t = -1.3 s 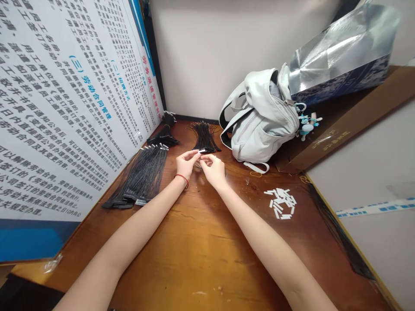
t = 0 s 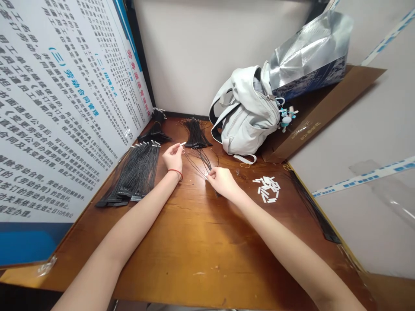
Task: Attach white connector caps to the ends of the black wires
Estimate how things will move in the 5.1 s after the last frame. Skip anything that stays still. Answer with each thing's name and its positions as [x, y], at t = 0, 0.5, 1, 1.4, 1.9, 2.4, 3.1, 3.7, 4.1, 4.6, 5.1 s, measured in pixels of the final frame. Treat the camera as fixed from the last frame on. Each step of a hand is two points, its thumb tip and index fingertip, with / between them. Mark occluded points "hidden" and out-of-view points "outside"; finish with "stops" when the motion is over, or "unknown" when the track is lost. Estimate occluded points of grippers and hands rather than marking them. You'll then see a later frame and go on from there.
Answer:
black wire harness: [206, 165] [204, 163] [209, 169] [210, 169] [195, 157] [195, 158] [196, 159] [196, 162] stops
white connector cap: [183, 144] [183, 144] [186, 145] [185, 144] [187, 143] [186, 143] [187, 143] [192, 143] stops
left hand: [183, 145]/[180, 144] [183, 145]/[181, 144] [185, 146]/[184, 144] [184, 146]/[183, 144] [186, 146]/[184, 145] [186, 146]/[183, 144] [186, 146]/[184, 144] [191, 146]/[190, 143] [192, 147]/[191, 144] stops
right hand: [209, 177]/[208, 180] [203, 165]/[201, 165] [195, 153]/[195, 153] [199, 157]/[196, 157] [198, 149]/[197, 152] [197, 154]/[196, 156] [195, 148]/[194, 150] stops

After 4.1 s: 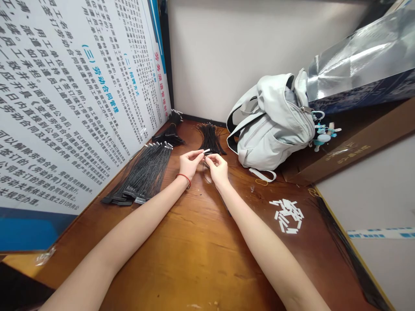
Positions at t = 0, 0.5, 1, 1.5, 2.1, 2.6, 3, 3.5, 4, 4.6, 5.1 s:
black wire harness: [207, 171] [207, 172] [208, 173] [207, 171] [206, 170] [212, 173] [217, 181] [217, 182] [215, 178] [218, 176] [214, 181]
white connector cap: [206, 150] [207, 150] [207, 151] [207, 153] [208, 152] [196, 148] [193, 148] [194, 148] [194, 147] [194, 148] [187, 145]
left hand: [205, 154]/[204, 151] [205, 155]/[204, 151] [206, 155]/[206, 152] [206, 157]/[206, 157] [208, 155]/[206, 153] [198, 148]/[197, 150] [194, 147]/[194, 150] [194, 147]/[195, 151] [194, 147]/[195, 150] [194, 147]/[195, 150] [188, 144]/[189, 150]
right hand: [206, 157]/[206, 159] [206, 157]/[205, 158] [207, 157]/[206, 158] [206, 159]/[205, 160] [207, 158]/[205, 159] [219, 186]/[218, 190] [227, 205]/[222, 206] [229, 206]/[223, 204] [225, 198]/[221, 199] [222, 183]/[227, 188] [214, 183]/[220, 177]

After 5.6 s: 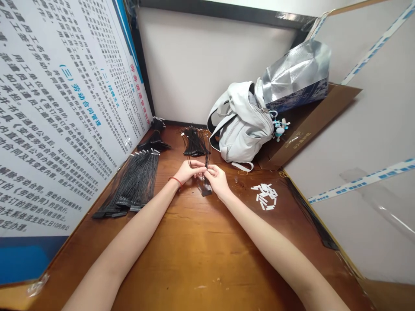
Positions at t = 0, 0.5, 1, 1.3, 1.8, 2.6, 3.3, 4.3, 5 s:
black wire harness: [204, 175] [202, 181] [206, 178] [202, 178] [200, 175] [199, 190] [202, 192] stops
white connector cap: [182, 135] [179, 134] [175, 133] [183, 134] [189, 135] [199, 157] stops
left hand: [208, 168]/[205, 167] [199, 158]/[195, 158] [199, 158]/[196, 162] [203, 161]/[199, 164] [204, 159]/[200, 161] [201, 161]/[198, 155] [198, 158]/[196, 155] stops
right hand: [202, 170]/[204, 168] [203, 177]/[207, 174] [216, 153]/[216, 156] [208, 156]/[211, 155] [198, 144]/[203, 147] [200, 157]/[202, 159] [197, 160]/[197, 162] stops

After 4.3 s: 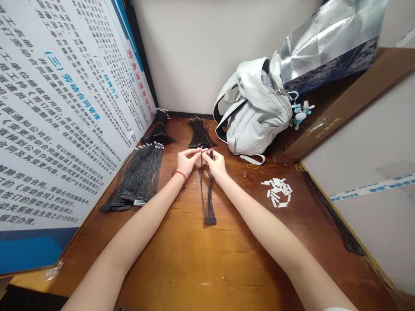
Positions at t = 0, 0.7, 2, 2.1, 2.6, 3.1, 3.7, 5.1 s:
black wire harness: [207, 188] [208, 189] [197, 186] [198, 184] [194, 185] [196, 183] [199, 182] [200, 184]
white connector cap: [204, 149] [204, 150] [188, 146] [185, 146] stops
left hand: [203, 153]/[202, 149] [202, 152]/[202, 149] [187, 147]/[187, 147] [184, 147]/[184, 147] stops
right hand: [202, 154]/[203, 155] [202, 153]/[203, 155] [194, 176]/[197, 170] [190, 185]/[192, 178] [179, 205]/[180, 199] [182, 206]/[180, 198] [183, 205]/[181, 199] [186, 199]/[183, 197]

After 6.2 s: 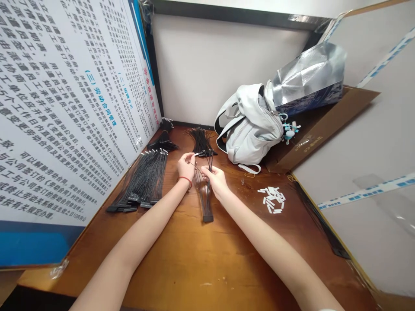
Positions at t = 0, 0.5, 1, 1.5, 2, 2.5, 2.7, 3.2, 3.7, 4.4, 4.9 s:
left hand: [194, 155]/[194, 155] [195, 161]/[197, 157] [200, 157]/[199, 154] [199, 157]/[200, 154] [199, 157]/[200, 154] [200, 157]/[200, 155] [199, 157]/[200, 154] [200, 158]/[200, 154] stops
right hand: [200, 168]/[201, 169] [194, 160]/[196, 160] [202, 158]/[202, 160] [201, 159]/[201, 161] [199, 160]/[201, 162] [201, 159]/[201, 161] stops

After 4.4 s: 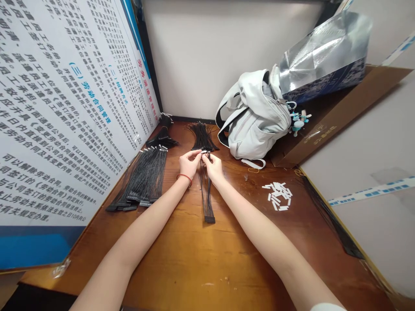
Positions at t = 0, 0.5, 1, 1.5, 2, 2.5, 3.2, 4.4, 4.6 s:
black wire harness: [206, 188] [206, 189] [207, 190] [208, 191] [208, 190] [207, 190] [207, 189] [199, 183] [200, 184]
white connector cap: [204, 152] [204, 153] [206, 153] [207, 155] [206, 154] [205, 153] [203, 152] [181, 148] [182, 148]
left hand: [202, 154]/[202, 151] [202, 155]/[203, 152] [203, 156]/[205, 153] [204, 156]/[206, 154] [202, 156]/[204, 154] [202, 156]/[204, 153] [202, 153]/[201, 153] [180, 148]/[181, 149] [180, 149]/[181, 149]
right hand: [202, 155]/[201, 158] [203, 155]/[201, 158] [204, 155]/[202, 158] [205, 155]/[203, 159] [203, 155]/[202, 158] [204, 156]/[203, 159] [203, 155]/[202, 157] [191, 204]/[186, 198] [193, 203]/[187, 198]

